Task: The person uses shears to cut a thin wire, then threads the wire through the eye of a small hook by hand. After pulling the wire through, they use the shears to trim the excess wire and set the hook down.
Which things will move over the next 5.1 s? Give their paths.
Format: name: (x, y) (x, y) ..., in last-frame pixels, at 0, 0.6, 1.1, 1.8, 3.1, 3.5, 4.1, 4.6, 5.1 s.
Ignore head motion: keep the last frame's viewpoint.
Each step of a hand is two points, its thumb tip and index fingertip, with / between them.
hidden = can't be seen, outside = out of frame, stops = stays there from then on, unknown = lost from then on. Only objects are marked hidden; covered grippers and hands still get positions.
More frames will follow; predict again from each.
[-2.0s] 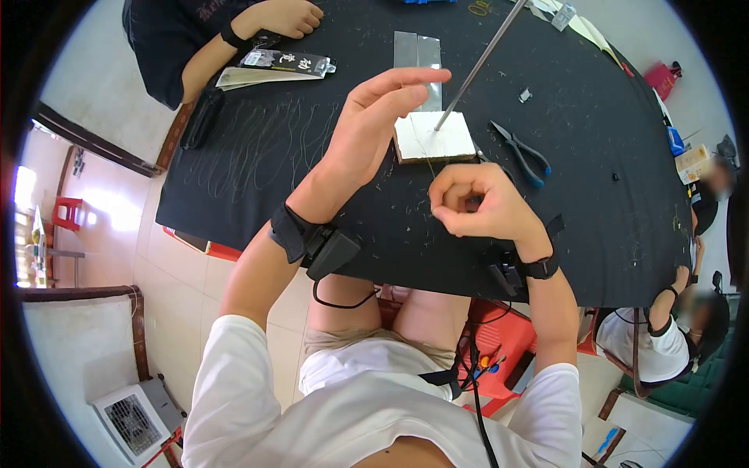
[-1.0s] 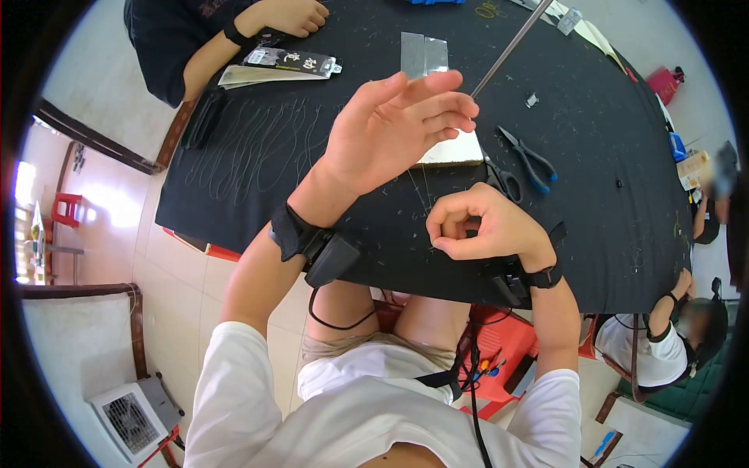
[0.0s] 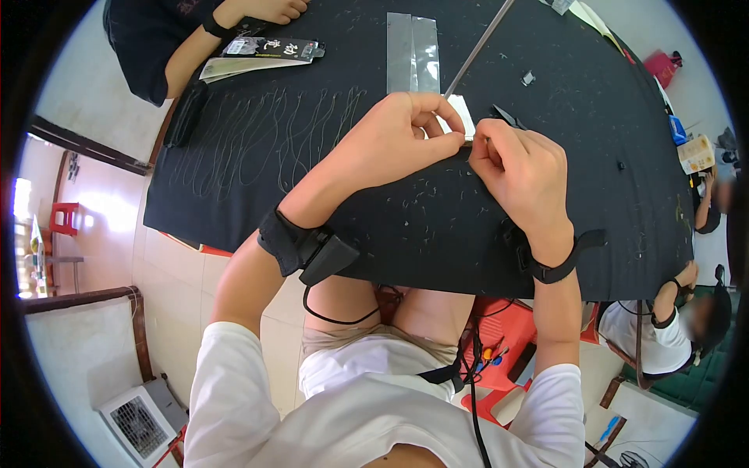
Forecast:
thin dark wire: (468, 142) (468, 139) (456, 121) (462, 115) (472, 119) stops
left hand: (455, 141)/(459, 133) (458, 142)/(453, 142) (447, 120)/(446, 120) (450, 109)/(453, 111) (456, 123)/(460, 124) (457, 121)/(461, 122) stops
right hand: (483, 143)/(493, 144) (477, 147)/(488, 146) (479, 135)/(480, 121) unknown

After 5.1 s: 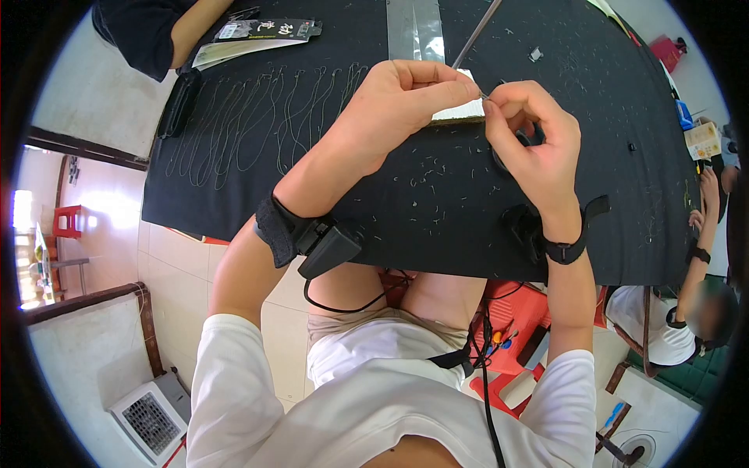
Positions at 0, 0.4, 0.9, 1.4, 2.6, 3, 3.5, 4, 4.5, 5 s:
thin dark wire: (483, 96) (482, 93) (485, 95) (480, 93) (477, 97) (476, 104) (472, 106) (473, 93) (478, 90) (481, 94)
right hand: (488, 110)/(495, 106) (495, 104)/(498, 97) (499, 99)/(497, 94) (495, 105)/(493, 90) (483, 114)/(487, 102) (484, 121)/(485, 111) (476, 127)/(477, 120) (480, 118)/(486, 87) (487, 109)/(490, 86) (491, 105)/(493, 93)

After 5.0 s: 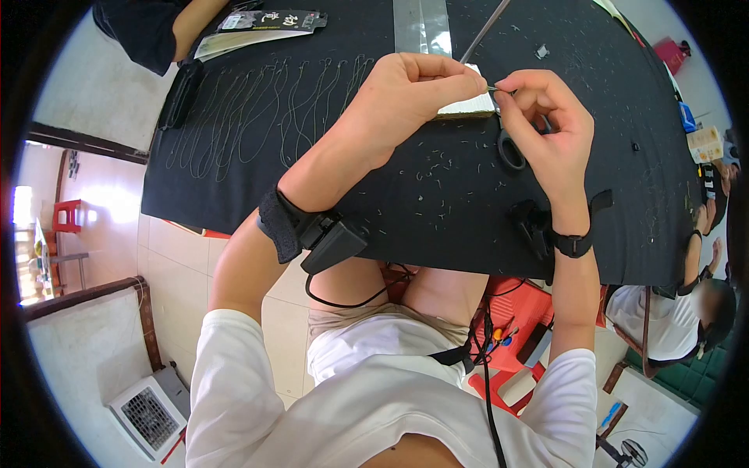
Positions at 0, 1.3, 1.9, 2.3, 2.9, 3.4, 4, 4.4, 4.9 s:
thin dark wire: (491, 88) (494, 93) (489, 96) (483, 103) (488, 93) (491, 92) (480, 95) (485, 98) (488, 99)
black scissors: (506, 139) (506, 139) (506, 139) (506, 139) (506, 139) (506, 139) (506, 139) (516, 133) (534, 197)
left hand: (478, 85)/(478, 84) (479, 90)/(478, 93) (479, 92)/(477, 98) (475, 94)/(475, 100) (475, 86)/(474, 92) (479, 91)/(475, 91) (472, 91)/(469, 97) (475, 95)/(471, 101) (477, 97)/(477, 100)
right hand: (501, 100)/(504, 87) (501, 105)/(506, 90) (498, 107)/(499, 92) (492, 117)/(491, 106) (498, 104)/(499, 87) (498, 103)/(501, 88) (571, 130)/(571, 121) (525, 151)/(536, 144) (526, 215)/(535, 191)

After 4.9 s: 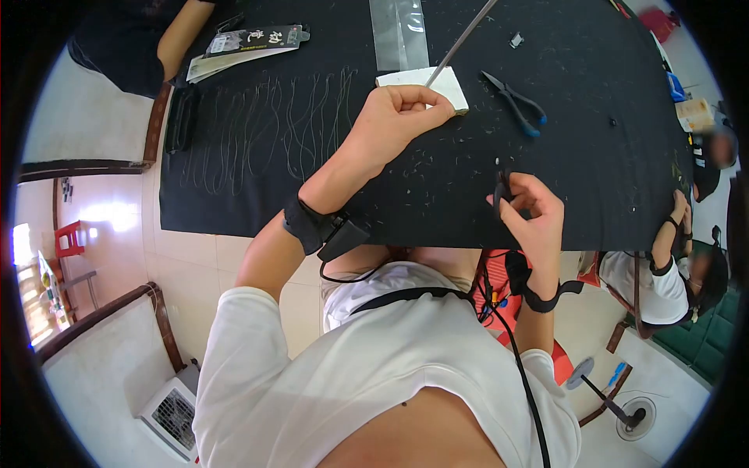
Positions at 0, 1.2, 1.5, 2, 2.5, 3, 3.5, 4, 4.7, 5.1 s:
thin dark wire: (458, 110) (457, 108) (453, 104) (451, 99) (451, 101) (450, 101) (444, 95) (445, 91) stops
black scissors: (501, 187) (469, 152) stops
pliers with black and blue handles: (511, 97) (510, 96) (527, 101) (499, 151) (483, 137) (479, 134) (492, 134) (469, 135) (468, 130) (475, 133)
left hand: (447, 111)/(449, 110) (447, 107)/(449, 108) (441, 104)/(444, 105) (437, 100)/(441, 101) (440, 103)/(442, 102) (440, 103)/(439, 105) (431, 96)/(433, 96) (434, 95)/(436, 95) (431, 92)/(433, 93) (428, 90)/(429, 89)
right hand: (497, 201)/(504, 180) (516, 117)/(526, 109) (533, 115)/(532, 126) (518, 188)/(508, 194) (486, 181)/(498, 174) (486, 178)/(501, 174) (495, 176)/(511, 178) (471, 177)/(486, 174) (469, 169)/(485, 166) (476, 174)/(491, 172)

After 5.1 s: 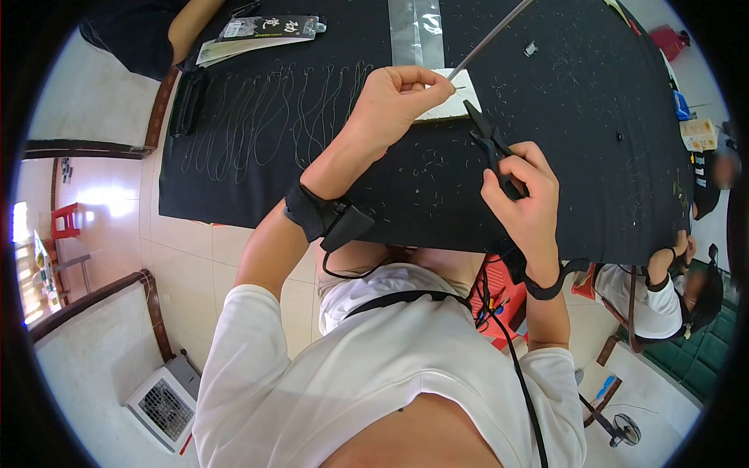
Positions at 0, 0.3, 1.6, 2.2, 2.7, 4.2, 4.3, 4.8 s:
thin dark wire: (459, 89) (460, 91) (457, 90) (458, 92) (458, 92) (455, 104) (457, 104) (452, 94)
pliers with black and blue handles: (490, 137) (490, 136) (486, 133) (485, 130) (485, 130) (482, 138) (483, 140) (521, 144)
left hand: (447, 90)/(447, 89) (449, 90)/(450, 91) (448, 89)/(447, 91) (450, 92)/(448, 92) (450, 91)/(449, 93) (447, 107)/(443, 104) (446, 108)/(443, 104) (437, 94)/(436, 89)
right hand: (488, 178)/(503, 177) (486, 175)/(502, 174) (485, 171)/(498, 169) (483, 171)/(498, 168) (484, 170)/(498, 167) (485, 179)/(499, 179) (486, 179)/(499, 179) (523, 176)/(534, 178)

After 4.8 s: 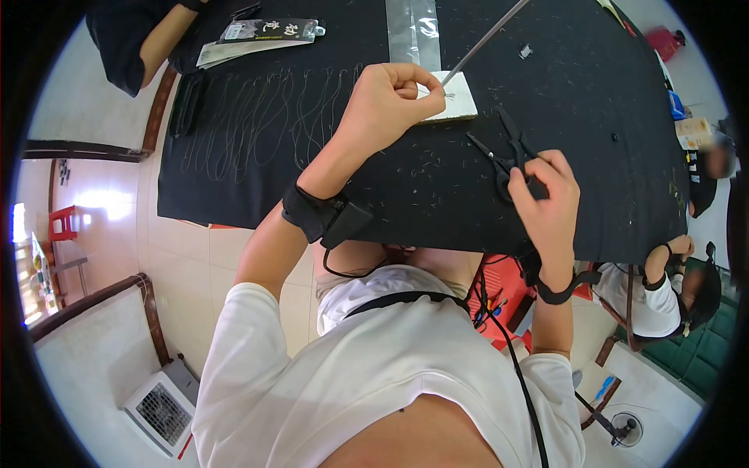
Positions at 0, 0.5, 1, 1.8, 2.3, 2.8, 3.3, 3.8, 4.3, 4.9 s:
black scissors: (497, 166) (497, 166) (497, 166) (516, 166) (500, 160) (471, 138) stops
pliers with black and blue handles: (516, 143) (525, 120) stops
right hand: (519, 175)/(530, 177) (530, 141)/(538, 142) (529, 164)/(537, 160) (510, 188)/(516, 182) (480, 183)/(499, 175) (469, 167)/(494, 152) (470, 164)/(492, 152) (472, 164)/(492, 152) (470, 163)/(490, 157) (470, 162)/(491, 159)

